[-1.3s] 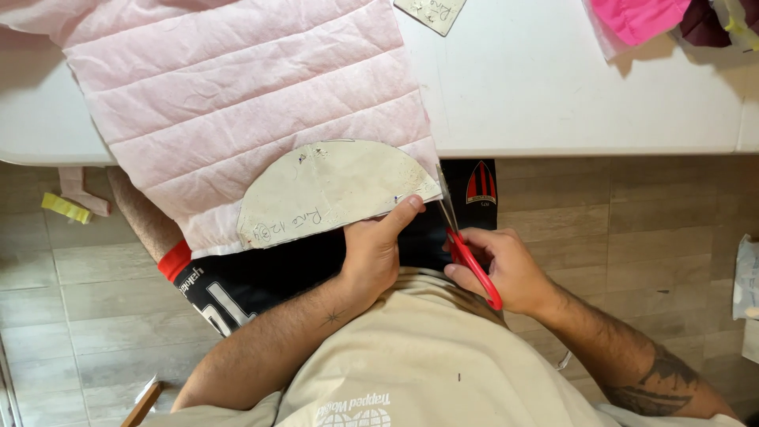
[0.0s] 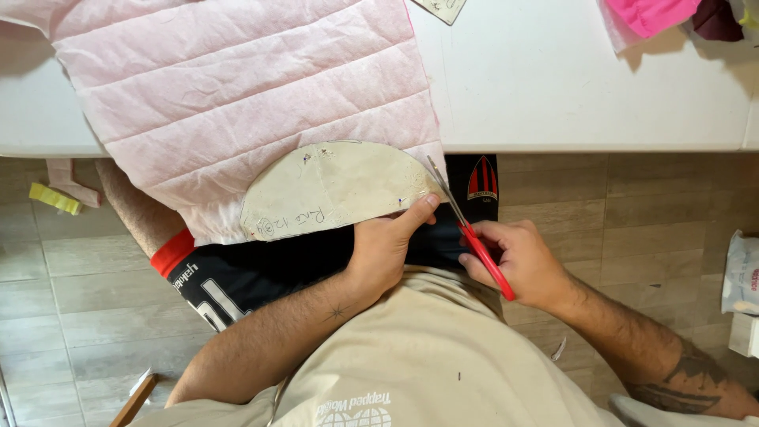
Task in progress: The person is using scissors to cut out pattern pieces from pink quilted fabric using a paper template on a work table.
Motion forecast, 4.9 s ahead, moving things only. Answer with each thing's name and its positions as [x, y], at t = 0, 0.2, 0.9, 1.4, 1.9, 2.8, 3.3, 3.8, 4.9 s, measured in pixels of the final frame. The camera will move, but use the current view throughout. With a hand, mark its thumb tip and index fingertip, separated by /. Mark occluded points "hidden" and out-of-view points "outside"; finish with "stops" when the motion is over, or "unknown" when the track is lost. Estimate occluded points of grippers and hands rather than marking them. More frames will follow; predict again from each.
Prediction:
red-handled scissors: [466, 230] [469, 226] [460, 203] [445, 186] [449, 176] [418, 153] [420, 149] [391, 144] [286, 153]
semicircular paper template with pinned fabric: [338, 187] [336, 186] [328, 184] [320, 186] [322, 191] [323, 196] [314, 207] [301, 212] [261, 240]
light pink quilted fabric: [251, 95] [253, 94] [241, 93] [237, 92] [238, 96] [238, 83] [227, 85] [216, 81] [124, 57]
left hand: [442, 193]/[432, 206] [441, 195]/[430, 203] [401, 183]/[398, 180] [396, 186]/[391, 181] [393, 198]/[393, 192] [324, 203]/[302, 179] [317, 211]/[303, 187] [307, 215]/[305, 188] [276, 242]/[259, 211]
right hand: [464, 256]/[464, 243] [470, 253]/[469, 241] [467, 232]/[464, 218] [457, 220]/[450, 200] [460, 211]/[459, 192] [442, 183]/[442, 174] [457, 168]/[458, 163] [417, 164]/[423, 156] [326, 157]/[336, 144]

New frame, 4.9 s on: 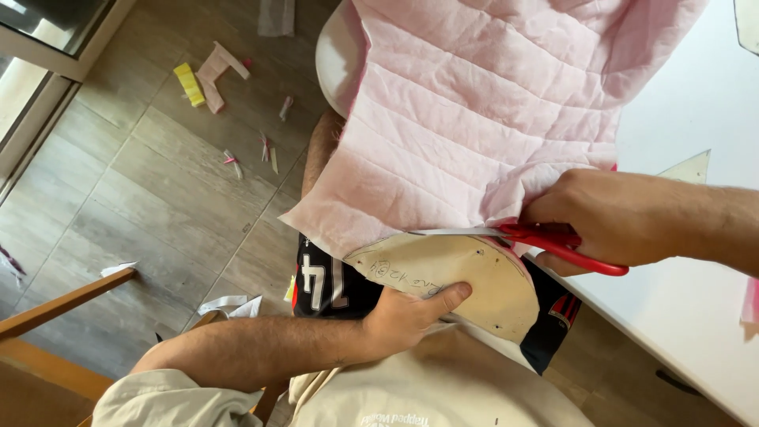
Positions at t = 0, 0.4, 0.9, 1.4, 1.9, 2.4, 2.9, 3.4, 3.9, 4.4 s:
red-handled scissors: [512, 231] [505, 226] [466, 224] [450, 227] [423, 234] [403, 240] [535, 190] [636, 286] [665, 279] [648, 286]
semicircular paper template with pinned fabric: [448, 275] [420, 266] [400, 271] [412, 286] [420, 295] [416, 298] [407, 288] [505, 192] [467, 189] [496, 196]
light pink quilted fabric: [480, 113] [468, 102] [445, 92] [445, 92] [445, 89] [435, 97] [504, 37] stops
left hand: [465, 287]/[458, 253] [423, 283]/[424, 254] [375, 265]/[376, 258] [389, 274]/[389, 261] [394, 283]/[398, 269] [395, 288]/[398, 263] [389, 277]/[387, 261] [460, 153]/[458, 125] [520, 249]/[499, 191] [546, 247]/[524, 206]
right hand: [546, 257]/[562, 255] [532, 240]/[547, 244] [500, 234]/[514, 244] [490, 223]/[483, 238] [470, 221]/[467, 238] [443, 236]/[452, 230] [521, 237]/[509, 198] [582, 300]/[592, 255] [588, 270]/[632, 245] [579, 296]/[605, 255]

